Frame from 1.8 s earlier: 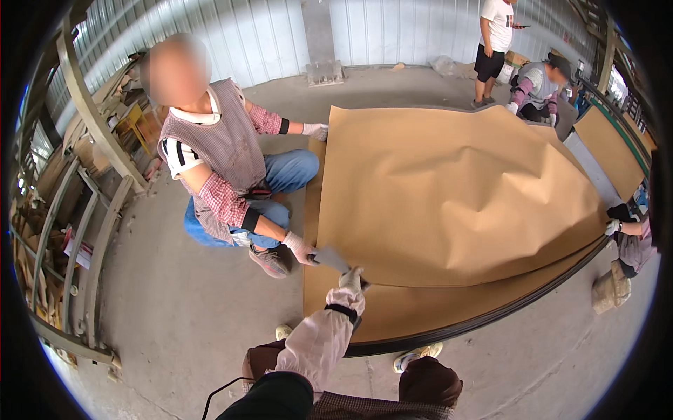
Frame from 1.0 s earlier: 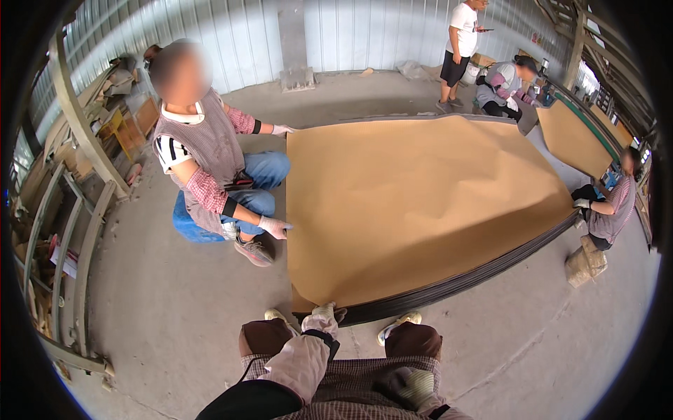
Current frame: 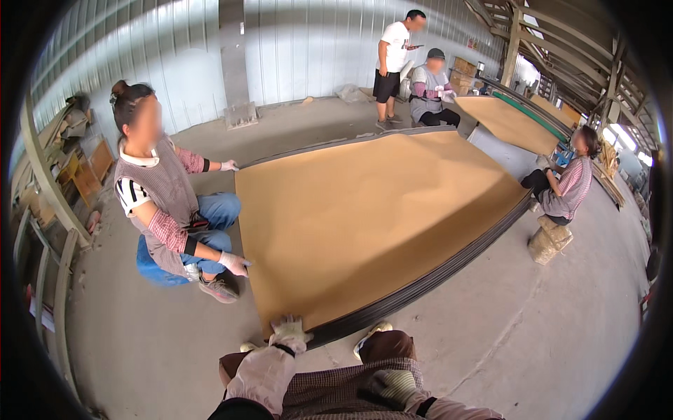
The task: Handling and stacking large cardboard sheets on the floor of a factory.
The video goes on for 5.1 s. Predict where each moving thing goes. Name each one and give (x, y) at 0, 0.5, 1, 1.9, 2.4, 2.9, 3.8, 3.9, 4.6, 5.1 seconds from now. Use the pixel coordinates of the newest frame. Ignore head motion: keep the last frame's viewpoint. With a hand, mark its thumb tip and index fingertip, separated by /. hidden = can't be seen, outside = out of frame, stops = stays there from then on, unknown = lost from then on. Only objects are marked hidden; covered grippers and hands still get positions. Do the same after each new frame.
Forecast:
large brown cardboard sheet: (510, 124) (510, 124) (510, 124) (510, 124) (510, 124) (510, 124) (510, 124) (510, 124) (376, 216) (374, 218)
left hand: (311, 336)/(298, 314) (310, 348)/(300, 325) (313, 354)/(302, 327) (313, 358)/(302, 330) (311, 358)/(301, 330) (315, 359)/(303, 329) (312, 338)/(301, 327) (311, 330)/(297, 319) (285, 315)/(284, 319) (284, 326)/(280, 325)

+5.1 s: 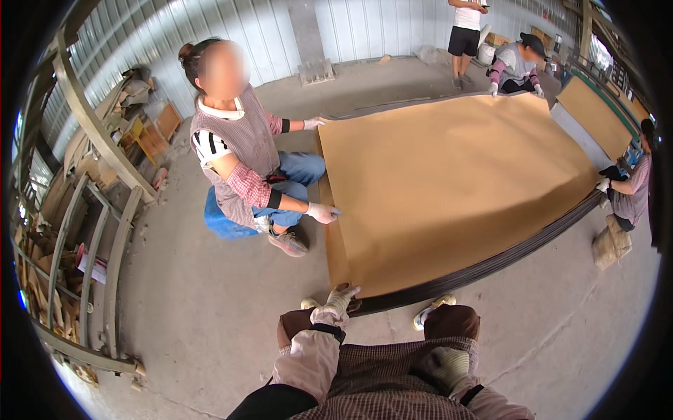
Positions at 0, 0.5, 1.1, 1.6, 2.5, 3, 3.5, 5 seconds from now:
left hand: (357, 287)/(352, 284) (347, 289)/(344, 286) (334, 301)/(336, 305) (375, 302)/(367, 280) (378, 317)/(373, 289) (377, 317)/(371, 288) (372, 319)/(367, 288) (379, 317)/(372, 290)

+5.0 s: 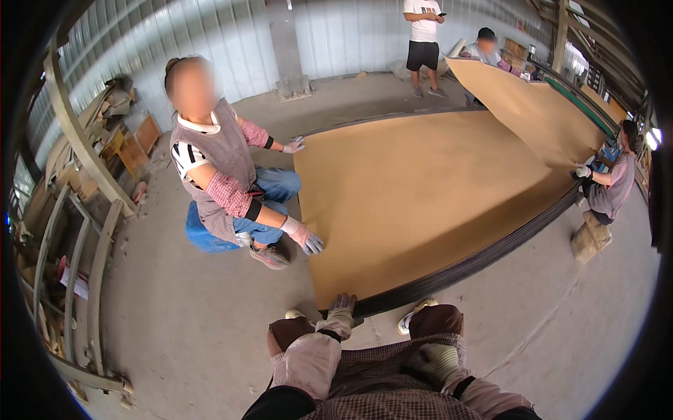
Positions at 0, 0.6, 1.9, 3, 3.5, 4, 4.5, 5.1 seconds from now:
large brown cardboard sheet: (531, 115) (531, 115) (432, 187) (430, 188) (432, 195) (452, 196) stops
left hand: (362, 322)/(353, 296) (364, 310)/(350, 292) (321, 293)/(319, 293) (327, 296)/(322, 302) (365, 297)/(358, 285) (359, 310)/(347, 288) (357, 319)/(346, 291) unknown

